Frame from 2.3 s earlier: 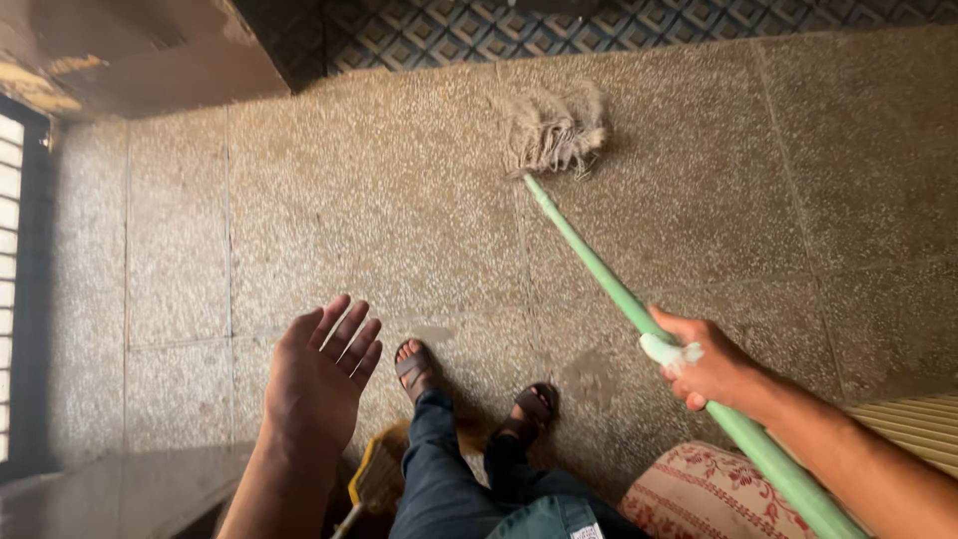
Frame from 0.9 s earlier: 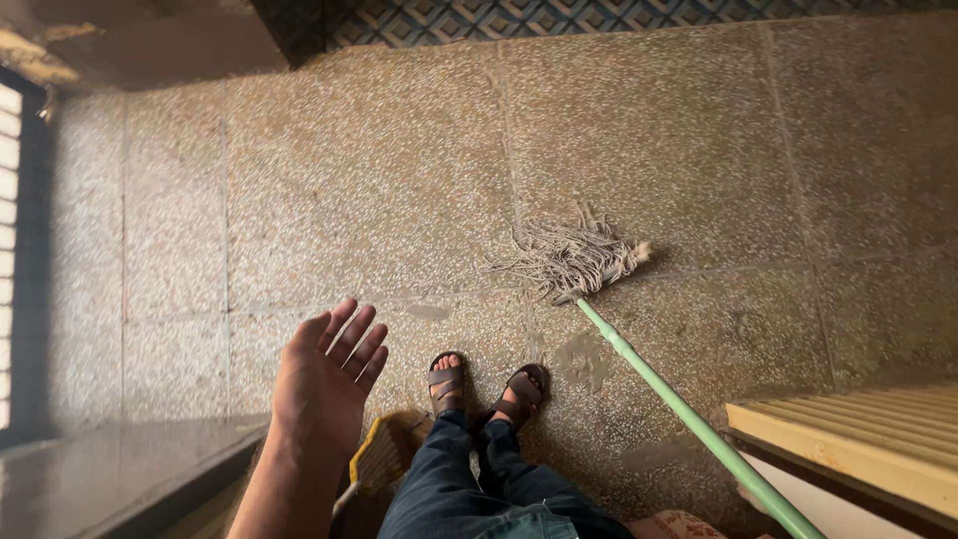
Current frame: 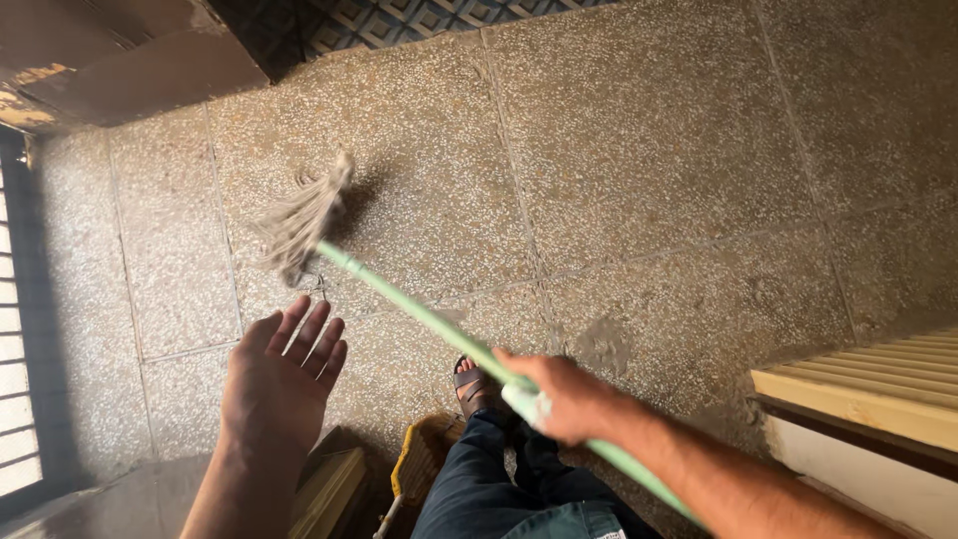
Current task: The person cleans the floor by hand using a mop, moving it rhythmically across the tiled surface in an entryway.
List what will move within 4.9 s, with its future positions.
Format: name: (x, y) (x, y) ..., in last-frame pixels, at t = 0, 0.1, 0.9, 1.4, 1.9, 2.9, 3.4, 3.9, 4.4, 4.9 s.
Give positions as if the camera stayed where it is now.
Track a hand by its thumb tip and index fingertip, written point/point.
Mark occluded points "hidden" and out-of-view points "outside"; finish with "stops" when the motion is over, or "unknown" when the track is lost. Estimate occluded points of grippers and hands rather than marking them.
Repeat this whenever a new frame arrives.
string mop with green handle: (397, 296) (420, 267) (590, 180) (504, 137) (709, 66) (556, 7) (711, 91) outside (532, 12) (507, 216)
left hand: (275, 320)/(307, 302) (269, 318)/(302, 300) (372, 175)/(398, 173) (418, 77)/(440, 79) (444, 28)/(465, 38) outside outside outside outside outside
right hand: (513, 396)/(499, 350) (534, 369)/(521, 324) (636, 292)/(639, 266) (605, 244)/(592, 210) (737, 171)/(726, 161) (604, 128)/(607, 131) (636, 150)/(662, 171) (469, 35)/(512, 56) (408, 68)/(451, 90) (404, 207)/(433, 233)

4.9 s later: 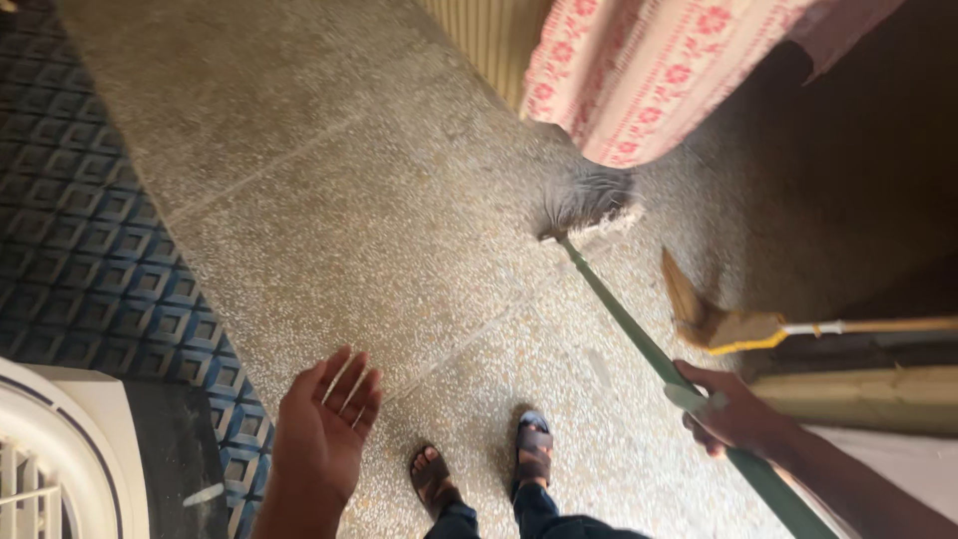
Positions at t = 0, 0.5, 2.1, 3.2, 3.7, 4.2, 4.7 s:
string mop with green handle: (614, 307) (439, 404) (353, 459) (495, 279) (333, 330) (405, 229) (293, 251)
left hand: (317, 369)/(344, 354) (291, 367)/(323, 356) (234, 414)/(272, 401) (257, 345)/(289, 333) (242, 323)/(273, 309) (220, 318)/(252, 304) (145, 288)/(182, 280)
right hand: (667, 395)/(658, 365) (530, 511)/(528, 522) outside (600, 375)/(584, 340) (459, 394)/(428, 353) (478, 285)/(477, 260) (379, 300)/(371, 275)

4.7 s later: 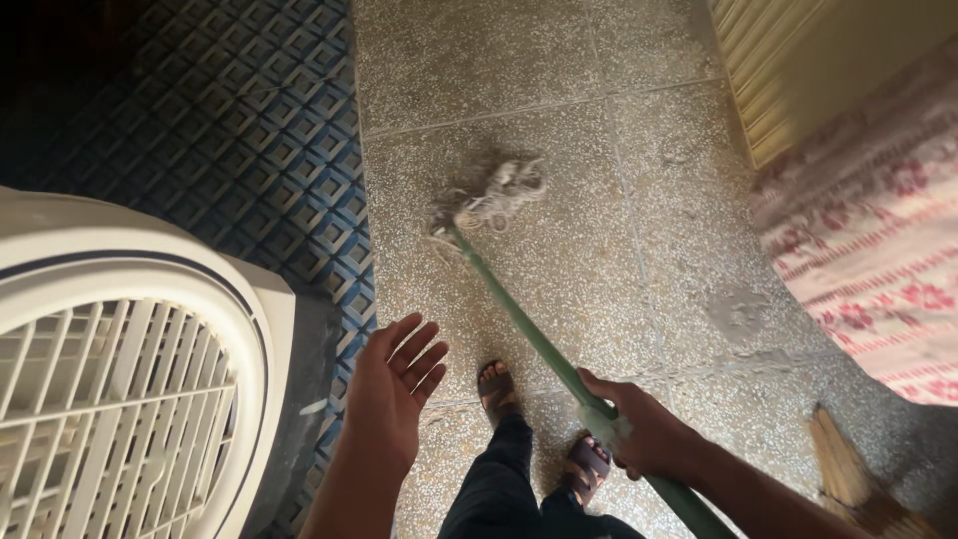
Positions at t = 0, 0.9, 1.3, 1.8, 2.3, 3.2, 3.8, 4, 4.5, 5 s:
string mop with green handle: (513, 310) (654, 204) (623, 201) (605, 181) (589, 159) (465, 167) (615, 109) (663, 89) (603, 79) (478, 79)
left hand: (390, 329)/(416, 318) (449, 232)/(473, 229) (507, 218)/(527, 218) (493, 240)/(511, 239) (465, 214)/(483, 216) (367, 165)/(395, 171) (441, 85)/(462, 94) (477, 57)/(498, 68) (472, 35)/(489, 48) outside/(417, 1)
right hand: (589, 423)/(579, 372) (721, 317)/(714, 285) (724, 319)/(697, 268) (713, 291)/(684, 238) (682, 257)/(661, 216) (567, 258)/(552, 217) (705, 196)/(696, 175) (748, 178)/(738, 160) (681, 149)/(668, 135) (583, 135)/(558, 114)

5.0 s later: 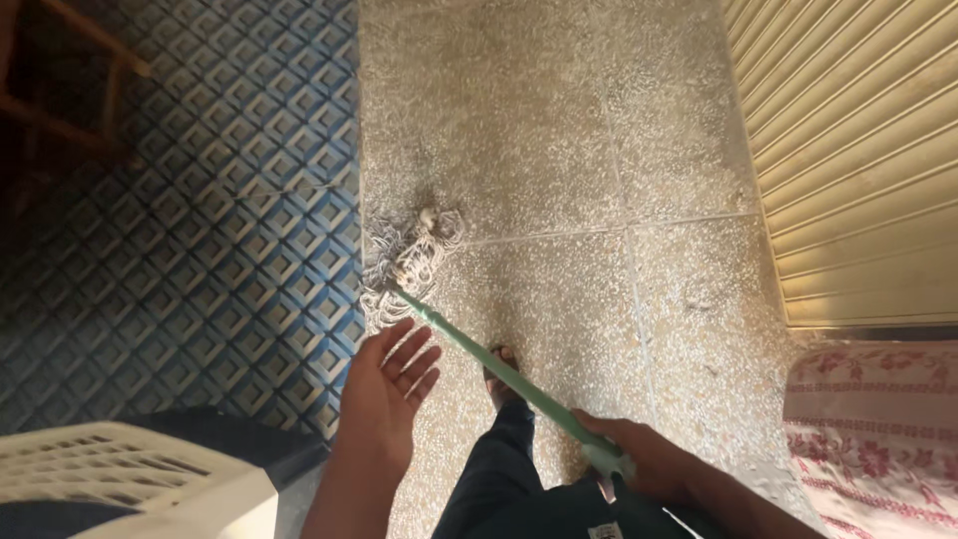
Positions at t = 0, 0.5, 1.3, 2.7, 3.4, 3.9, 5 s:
string mop with green handle: (482, 355) (574, 268) (520, 213) (635, 64) (457, 69) (508, 8) outside
left hand: (381, 339)/(410, 328) (374, 268)/(402, 264) (333, 224)/(361, 222) (389, 113)/(409, 115) (331, 51)/(354, 58) outside/(320, 6) outside
right hand: (600, 465)/(572, 412) (658, 381)/(658, 353) (590, 297)/(587, 273) (721, 113)/(707, 106) (545, 102)/(538, 102) (578, 45)/(583, 48) outside

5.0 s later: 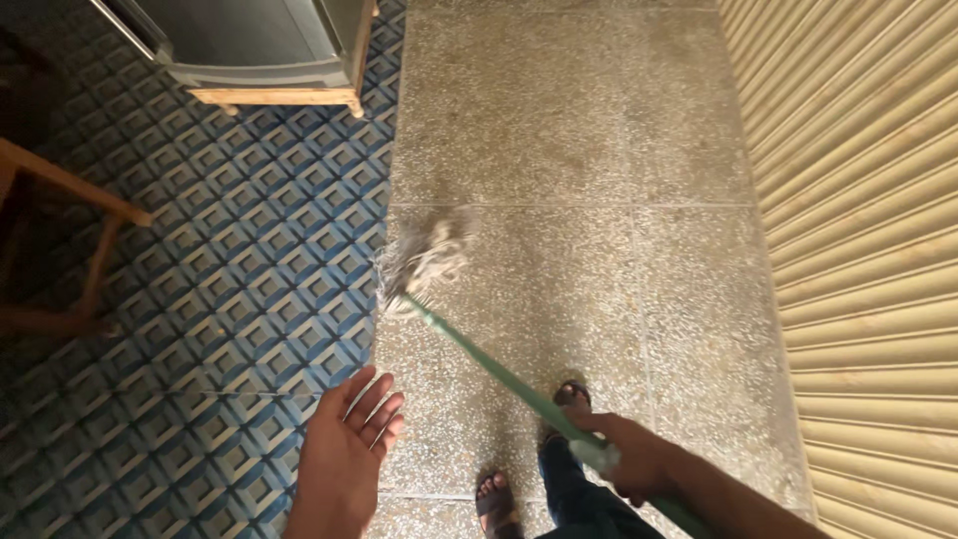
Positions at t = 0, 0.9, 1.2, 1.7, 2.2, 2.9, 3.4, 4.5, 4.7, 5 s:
string mop with green handle: (485, 361) (703, 221) (644, 218) (497, 207) (547, 157) (591, 99) (480, 70) outside outside outside
left hand: (344, 387)/(371, 375) (448, 259)/(467, 259) (442, 238)/(461, 238) (399, 171)/(419, 176) (369, 117)/(388, 126) (371, 62)/(391, 74) (394, 22)/(409, 34) outside outside outside
right hand: (577, 445)/(563, 409) (780, 293)/(762, 275) (713, 287)/(702, 273) (584, 278)/(559, 250) (625, 216)/(624, 210) (638, 148)/(637, 145) (550, 112)/(539, 106) (666, 29)/(655, 36) (612, 2)/(608, 12) outside

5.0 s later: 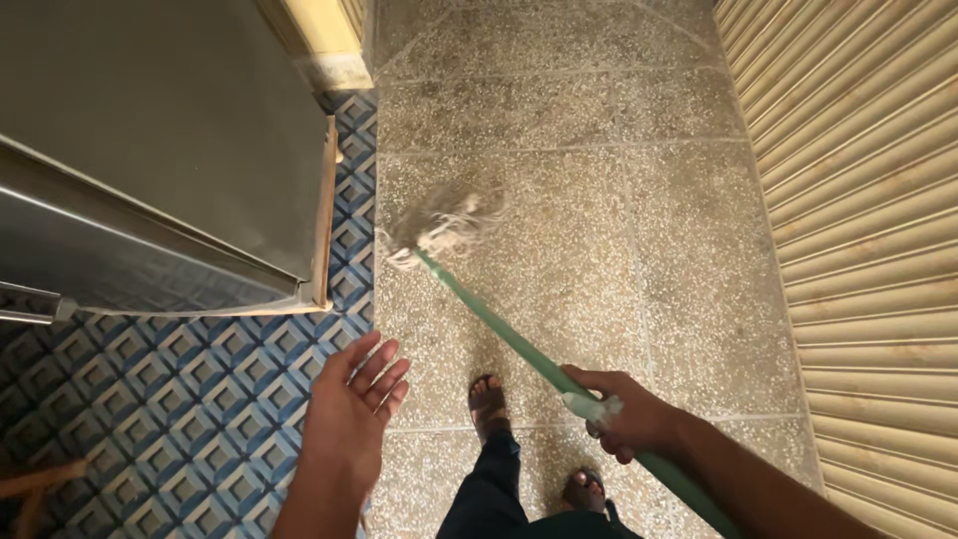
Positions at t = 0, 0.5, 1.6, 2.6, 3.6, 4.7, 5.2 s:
string mop with green handle: (485, 314) (548, 248) (535, 130) (740, 72) (738, 178) (711, 344) (690, 377)
left hand: (350, 351)/(376, 340) (336, 278)/(363, 276) (466, 98)/(482, 111) outside outside/(758, 12) (725, 70)/(719, 103) (719, 166)/(715, 197)
right hand: (568, 399)/(559, 369) (626, 328)/(624, 307) (606, 194)/(592, 178) (717, 145)/(708, 148) (660, 202)/(671, 224) (614, 378)/(637, 391) (594, 417)/(610, 427)

